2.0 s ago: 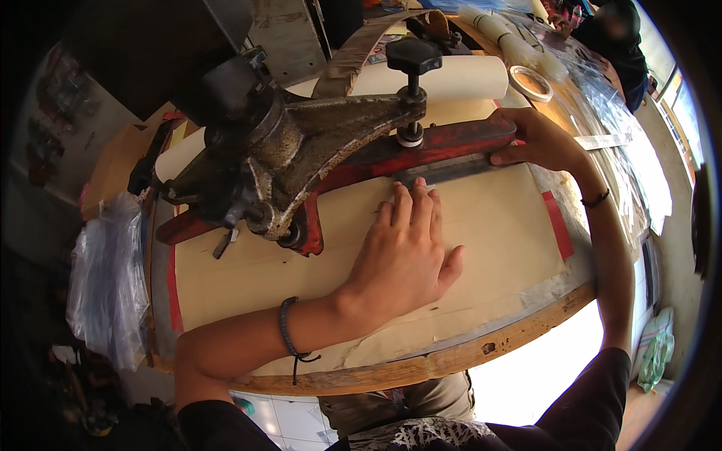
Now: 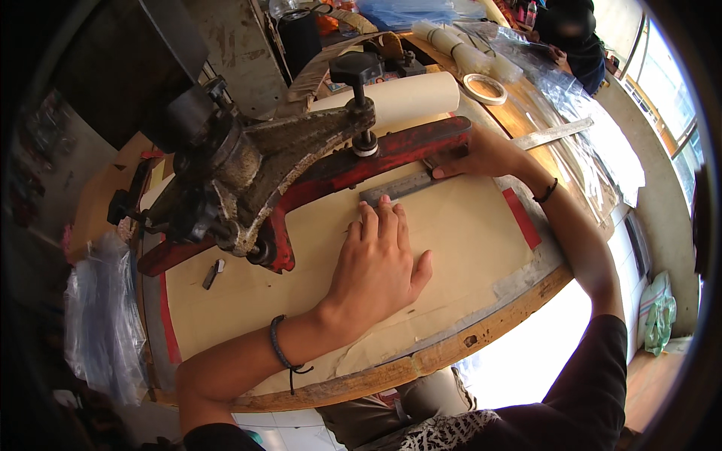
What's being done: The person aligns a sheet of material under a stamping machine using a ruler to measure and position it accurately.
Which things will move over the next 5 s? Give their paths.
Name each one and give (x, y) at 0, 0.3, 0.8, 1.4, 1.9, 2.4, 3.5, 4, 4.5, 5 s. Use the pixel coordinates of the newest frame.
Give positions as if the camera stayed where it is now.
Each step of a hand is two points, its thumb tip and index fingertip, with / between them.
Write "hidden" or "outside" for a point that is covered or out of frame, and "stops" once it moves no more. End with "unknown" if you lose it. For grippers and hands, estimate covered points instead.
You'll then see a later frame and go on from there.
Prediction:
small metal block: (429, 165) (423, 164) (415, 171) (413, 172) hidden hidden hidden hidden hidden hidden
right hand: (435, 177)/(427, 141) (431, 177)/(424, 154) (423, 188)/(415, 173) (424, 181)/(420, 171) (421, 178)/(416, 171) (417, 175)/(410, 161) (415, 174)/(409, 158) (413, 174)/(405, 163) (410, 175)/(404, 167) (411, 176)/(401, 162)

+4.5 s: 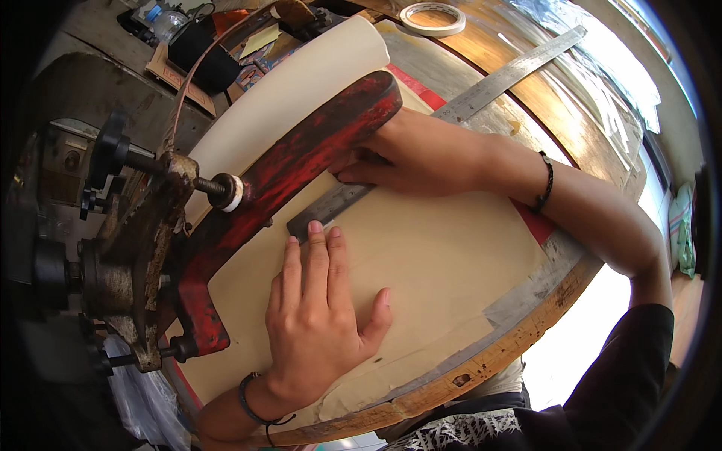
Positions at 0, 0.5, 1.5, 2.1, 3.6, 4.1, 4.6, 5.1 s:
long steel ruler: (449, 114) (445, 116) (471, 99) (485, 92) (460, 88) (467, 79) (465, 89) (486, 98)
left hand: (370, 293)/(333, 232) (365, 295)/(330, 233) (370, 261)/(334, 217) (359, 237)/(337, 204) (344, 267)/(329, 223) (335, 339)/(311, 294) (331, 345)/(310, 308) (331, 322)/(315, 314)
right hand: (349, 173)/(340, 163) (349, 176)/(331, 161) (357, 165)/(344, 157) (351, 180)/(340, 145) (368, 159)/(374, 121) (383, 128)/(375, 110) (384, 134)/(374, 125) (380, 156)/(380, 144)

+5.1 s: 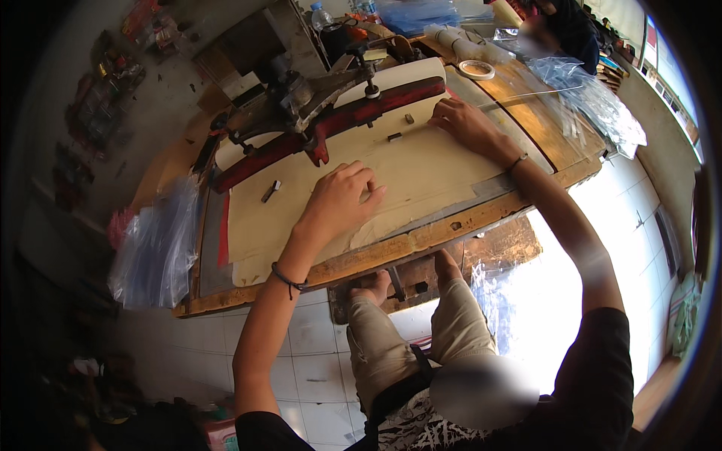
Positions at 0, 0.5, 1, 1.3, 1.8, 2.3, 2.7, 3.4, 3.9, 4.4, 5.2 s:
long steel ruler: (491, 107) (488, 113) (502, 139) (488, 208) (390, 289) (415, 305) (407, 320) (385, 268) (392, 263) (382, 255) (365, 255)
left hand: (383, 193)/(373, 189) (390, 180)/(380, 185) (390, 182)/(386, 180) (393, 178)/(386, 178) (304, 191)/(324, 210) (334, 215)/(324, 222) (348, 217)/(344, 221) (353, 225)/(353, 194) (358, 220)/(345, 182) (351, 211)/(339, 175) (346, 224)/(335, 179)
right hand: (433, 123)/(434, 121) (434, 125)/(442, 124) (453, 150)/(467, 156) (425, 239)/(454, 209) (331, 256)/(357, 302) (402, 317)/(404, 285) (427, 378)/(441, 332) (408, 332)/(400, 277) (399, 309)/(395, 259) (380, 292)/(379, 245) (357, 233)/(352, 223)

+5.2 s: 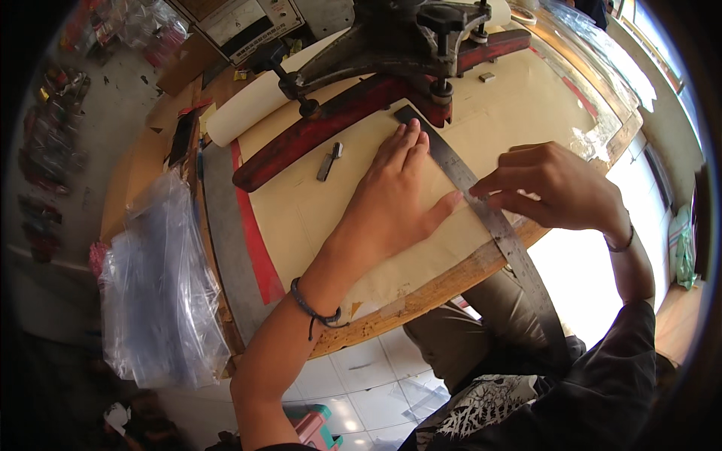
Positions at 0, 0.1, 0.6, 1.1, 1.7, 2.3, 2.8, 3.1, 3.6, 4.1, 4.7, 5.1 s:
long steel ruler: (504, 235) (504, 230) (489, 222) (494, 225) (501, 245) (497, 268) (585, 267) (656, 166) (666, 284) (505, 339) (454, 313) (466, 284)
left hand: (455, 195)/(417, 134) (455, 194)/(418, 132) (421, 184)/(408, 130) (423, 185)/(411, 128) (421, 180)/(411, 127) (408, 176)/(398, 129) (400, 166)/(399, 168) (436, 204)/(416, 208) (560, 347)/(552, 309) (500, 422)/(499, 407) (486, 412)/(497, 402) (500, 384)/(507, 374)
right hand: (498, 207)/(484, 195) (478, 205)/(471, 194) (464, 218)/(466, 204) (466, 227)/(473, 214) (520, 324)/(506, 290) (539, 335)/(524, 305) (617, 352)/(612, 348) (653, 304)/(651, 294) (652, 279)/(624, 271) (500, 415)/(475, 424) (516, 254)/(499, 237) (475, 229)/(434, 201)

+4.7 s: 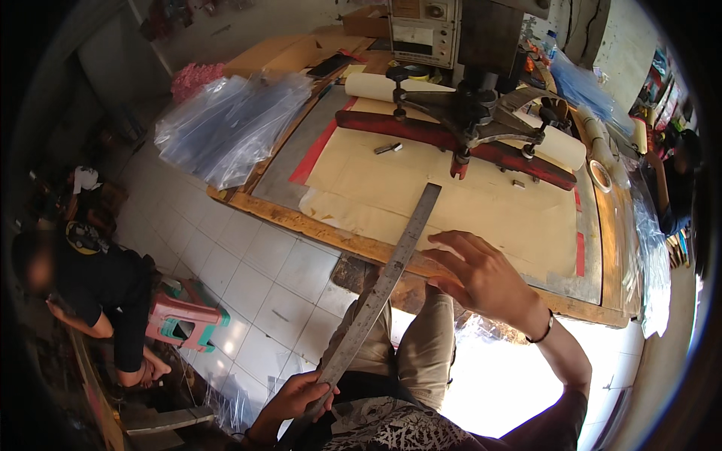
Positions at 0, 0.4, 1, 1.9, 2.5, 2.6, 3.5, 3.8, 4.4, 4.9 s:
long steel ruler: (375, 300) (396, 277) (406, 257) (406, 289) (406, 288) (401, 290) stops
short dark metal bar: (384, 149) (384, 149) (384, 149) (384, 149) (384, 149) (384, 149) hidden hidden (363, 158) (358, 148)
small metal block: (397, 147) (397, 147) (397, 147) (397, 147) (397, 147) (397, 147) (364, 168) (363, 170) hidden hidden
left hand: (324, 384)/(337, 390) (352, 366)/(363, 372) (425, 229)/(428, 194) (437, 216)/(435, 190) (436, 219)/(440, 190) (426, 219)/(432, 187) (427, 220)/(431, 193) (428, 221)/(425, 212) (427, 224)/(424, 213) (426, 222)/(423, 204)
right hand: (435, 279)/(434, 257) (429, 250)/(423, 216) (434, 235)/(435, 199) (444, 227)/(444, 191) (435, 228)/(424, 210) (398, 224)/(387, 207) (364, 160)/(351, 150) (361, 161)/(349, 144) (357, 169)/(348, 144) (360, 165)/(344, 150)

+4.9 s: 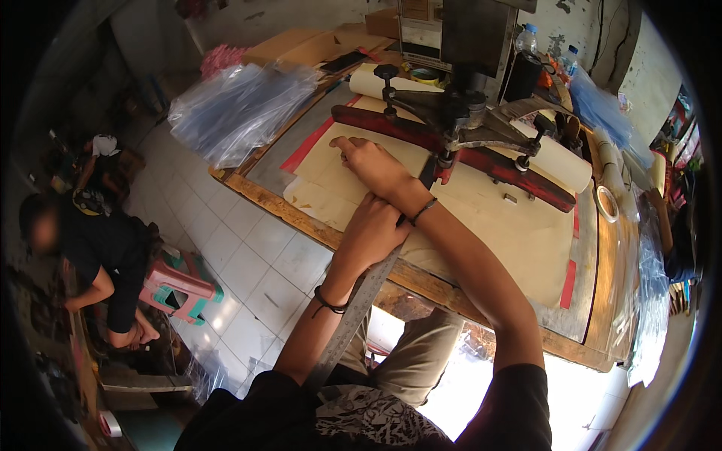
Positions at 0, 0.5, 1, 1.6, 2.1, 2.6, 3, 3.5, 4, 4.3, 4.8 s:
long steel ruler: (368, 289) (369, 287) (371, 287) (375, 287) (375, 286) (371, 287) (371, 286) (373, 285) (372, 275) stops
short dark metal bar: (345, 142) (337, 130) (327, 115) hidden hidden hidden hidden (436, 260) (465, 236) stops
left hand: (406, 224)/(406, 206) (409, 223)/(409, 202) (413, 211)/(413, 198) (407, 222)/(418, 188) (409, 224)/(420, 191) (409, 225)/(420, 191) (408, 222)/(420, 191) (422, 221)/(419, 195) (410, 224)/(413, 195) (413, 222)/(418, 192) (412, 222)/(418, 192)
right hand: (350, 160)/(336, 143) (346, 150)/(341, 132) (337, 127)/(334, 111) (361, 155)/(346, 137) (352, 163)/(343, 149) (338, 177)/(325, 165) (336, 183)/(318, 170) (443, 270)/(423, 262) (458, 247)/(453, 235) stops

